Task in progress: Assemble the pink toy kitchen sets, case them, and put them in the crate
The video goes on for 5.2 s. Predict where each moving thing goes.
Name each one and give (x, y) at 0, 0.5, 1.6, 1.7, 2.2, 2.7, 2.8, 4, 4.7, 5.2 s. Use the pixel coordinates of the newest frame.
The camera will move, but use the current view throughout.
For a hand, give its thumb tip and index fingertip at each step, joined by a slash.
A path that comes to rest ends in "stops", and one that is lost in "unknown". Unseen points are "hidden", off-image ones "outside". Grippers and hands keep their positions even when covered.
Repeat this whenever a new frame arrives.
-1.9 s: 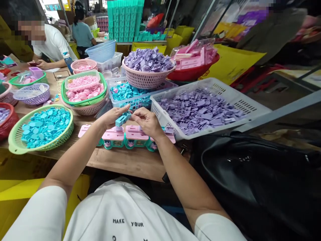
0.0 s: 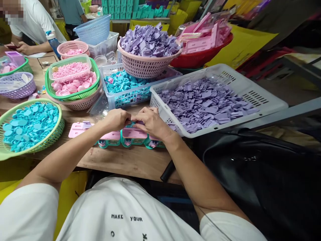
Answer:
left hand: (128, 122)/(127, 123) (127, 108)/(123, 112) (102, 124)/(102, 126) (101, 124)/(101, 125) (101, 125)/(101, 125) (68, 117)/(84, 116) (61, 120)/(81, 120) (73, 127)/(74, 126) (77, 126)/(74, 127) (59, 126)/(61, 126)
right hand: (133, 125)/(131, 122) (122, 125)/(122, 112) (106, 124)/(106, 126) (107, 124)/(107, 126) (107, 125)/(109, 126) (90, 133)/(88, 123) (84, 135)/(81, 126) (74, 130)/(76, 128) (77, 129)/(78, 127) (100, 101)/(99, 102)

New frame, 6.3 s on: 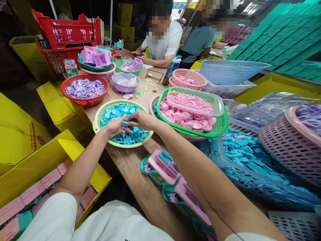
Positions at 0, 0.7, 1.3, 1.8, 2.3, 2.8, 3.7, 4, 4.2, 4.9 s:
left hand: (129, 116)/(129, 121) (126, 116)/(128, 119) (121, 112)/(125, 116) (121, 113)/(123, 117) (123, 111)/(127, 115) (118, 111)/(127, 112) (122, 112)/(125, 117) (131, 118)/(131, 120) (130, 123)/(131, 122) (135, 114)/(130, 116)
right hand: (128, 122)/(129, 124) (128, 119)/(125, 112) (122, 118)/(122, 112) (126, 120)/(129, 119) (123, 120)/(126, 119) (132, 111)/(134, 113) (141, 122)/(139, 123) (138, 124)/(138, 120) (137, 123)/(138, 122) (137, 128)/(142, 126)

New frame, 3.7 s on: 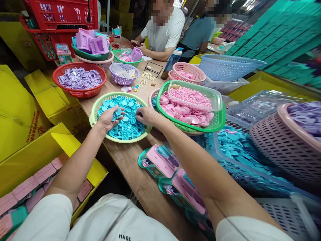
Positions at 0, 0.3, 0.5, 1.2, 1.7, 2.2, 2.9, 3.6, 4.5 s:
left hand: (120, 105)/(124, 110) (130, 112)/(129, 114) (129, 117)/(129, 116) (134, 107)/(129, 110) (132, 105)/(128, 108) (132, 103)/(128, 106) (129, 96)/(126, 98) (132, 95)/(128, 97) (156, 174)/(158, 172)
right hand: (139, 116)/(137, 116) (136, 118)/(137, 114) (135, 117)/(136, 116) (136, 122)/(140, 120) (134, 118)/(133, 117) (135, 109)/(135, 113) (127, 120)/(123, 116) (135, 111)/(134, 110) (174, 163)/(170, 161)

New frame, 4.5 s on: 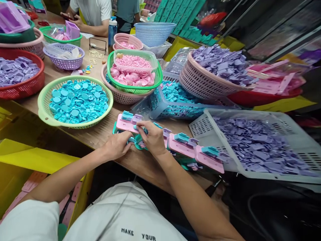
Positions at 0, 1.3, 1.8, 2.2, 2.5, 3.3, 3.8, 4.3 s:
small teal round base: (144, 129) (136, 124) (136, 124) (136, 124) (136, 124) (136, 124) hidden hidden
small teal round base: hidden hidden (139, 135) (169, 143) (164, 140) hidden hidden hidden
teal round tabletop disc: hidden hidden hidden hidden hidden (148, 143) (137, 124) (137, 125)
left hand: (130, 143)/(131, 141) (138, 136)/(133, 138) (142, 136)/(136, 140) (158, 143)/(161, 139) (160, 141)/(163, 139) (156, 130)/(150, 146) (134, 127)/(133, 125) (132, 129)/(132, 132)
right hand: (138, 127)/(135, 127) (141, 128)/(137, 126) (139, 137)/(137, 133) (172, 141)/(171, 144) (168, 139)/(165, 139) (154, 146)/(148, 137) (139, 123)/(141, 125) (139, 128)/(138, 133)

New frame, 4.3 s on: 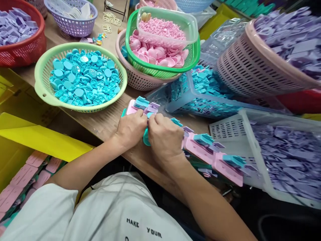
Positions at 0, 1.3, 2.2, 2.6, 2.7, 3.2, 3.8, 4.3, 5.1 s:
teal round tabletop disc: (150, 116) (158, 111) stops
left hand: (142, 120)/(141, 123) (195, 139)/(192, 134) (182, 135)/(184, 133) (181, 134)/(184, 134) (181, 134)/(184, 135) (183, 136)/(187, 136) (181, 137)/(186, 137) (201, 151)/(209, 148) (226, 166)/(224, 164)
right hand: (152, 120)/(149, 126) (194, 140)/(190, 138) (191, 139)/(184, 132) (190, 139)/(183, 133) (190, 140)/(182, 134) (192, 140)/(187, 135) (189, 142)/(183, 137) (266, 158)/(227, 153) (238, 162)/(230, 159)

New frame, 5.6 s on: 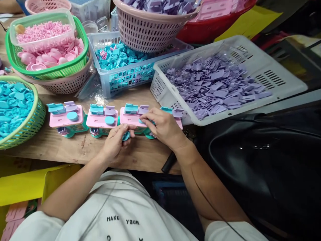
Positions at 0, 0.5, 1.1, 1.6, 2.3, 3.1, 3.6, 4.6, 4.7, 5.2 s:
teal round tabletop disc: (126, 136) (131, 132) (144, 118) (144, 117) (144, 115) (142, 117) (146, 115) stops
small teal round base: hidden hidden hidden hidden hidden hidden (176, 140) (176, 121) (174, 121) (173, 121)
left hand: (131, 125)/(135, 129) (141, 130)/(139, 131) (146, 110)/(139, 126) (140, 111)/(136, 123) (141, 108)/(137, 124) (141, 111)/(133, 118) (179, 147)/(177, 136) (171, 124)/(167, 126) (171, 120)/(168, 122) (166, 112)/(166, 128)
right hand: (142, 120)/(138, 121) (143, 138)/(134, 129) (150, 113)/(146, 111) (149, 116)/(140, 110) (149, 114)/(140, 109) (150, 120)/(140, 111) (207, 129)/(168, 121) (180, 120)/(173, 120) (179, 119)/(173, 121) (177, 122)/(171, 118)

